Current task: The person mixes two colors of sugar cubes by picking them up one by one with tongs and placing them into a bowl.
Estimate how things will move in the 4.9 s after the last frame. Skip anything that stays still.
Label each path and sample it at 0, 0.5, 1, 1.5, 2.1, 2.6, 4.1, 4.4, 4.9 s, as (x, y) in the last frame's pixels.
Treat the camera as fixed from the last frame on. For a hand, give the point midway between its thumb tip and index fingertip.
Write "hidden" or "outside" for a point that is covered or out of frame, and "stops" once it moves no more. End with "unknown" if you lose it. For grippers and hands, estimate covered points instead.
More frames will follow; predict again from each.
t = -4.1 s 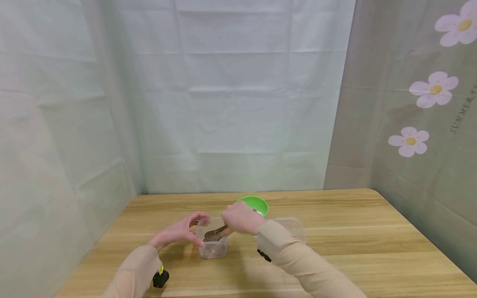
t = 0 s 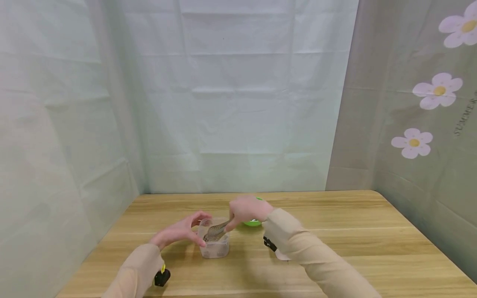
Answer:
metal tongs: (219, 229) (217, 233) (217, 232) (218, 236) (225, 224) (237, 216) (268, 203) (262, 204) (239, 212)
brown sugar cube: hidden hidden hidden hidden (212, 234) (221, 224) (253, 218) stops
right hand: (226, 228) (220, 234) (221, 233) (221, 235) (233, 225) (245, 222) (267, 209) (263, 210) (247, 212)

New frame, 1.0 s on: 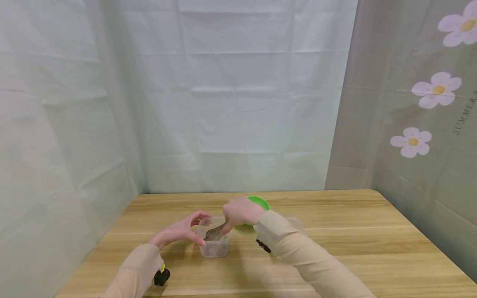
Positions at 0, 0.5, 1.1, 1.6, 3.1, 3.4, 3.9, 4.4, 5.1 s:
metal tongs: (217, 232) (217, 235) (225, 224) (237, 215) (268, 203) (261, 204) (238, 212) (226, 227) (222, 232)
brown sugar cube: hidden hidden (211, 234) (220, 224) (253, 217) (253, 217) (253, 217) hidden hidden
right hand: (221, 233) (221, 235) (232, 225) (244, 222) (267, 209) (262, 209) (247, 212) (232, 222) (220, 227)

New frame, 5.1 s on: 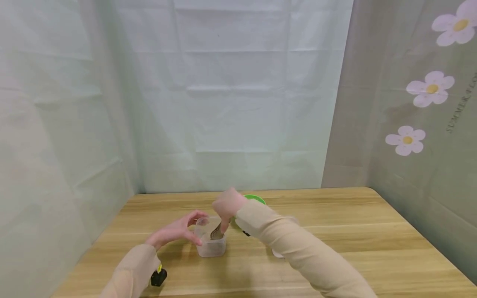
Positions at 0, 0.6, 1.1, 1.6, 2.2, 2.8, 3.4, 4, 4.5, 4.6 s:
metal tongs: (218, 231) (218, 233) (218, 228) (223, 221) (250, 206) (263, 201) (262, 199) (249, 204) (227, 220) (225, 221)
brown sugar cube: hidden hidden hidden (208, 231) (233, 214) (249, 210) (249, 212) hidden hidden hidden
right hand: (217, 226) (216, 230) (221, 227) (230, 223) (252, 211) (265, 206) (266, 205) (255, 209) (235, 220) (232, 219)

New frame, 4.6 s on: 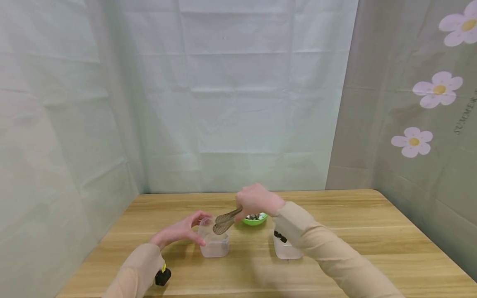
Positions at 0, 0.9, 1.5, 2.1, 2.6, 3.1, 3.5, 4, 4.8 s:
metal tongs: (227, 219) (222, 231) (220, 230) (227, 222) (236, 214) (261, 206) (268, 205) (268, 204) (284, 200)
brown sugar cube: hidden hidden hidden (213, 231) (220, 222) (245, 214) (253, 212) stops
right hand: (235, 218) (218, 229) (221, 226) (233, 226) (242, 221) (264, 213) (271, 211) (270, 211) (286, 211)

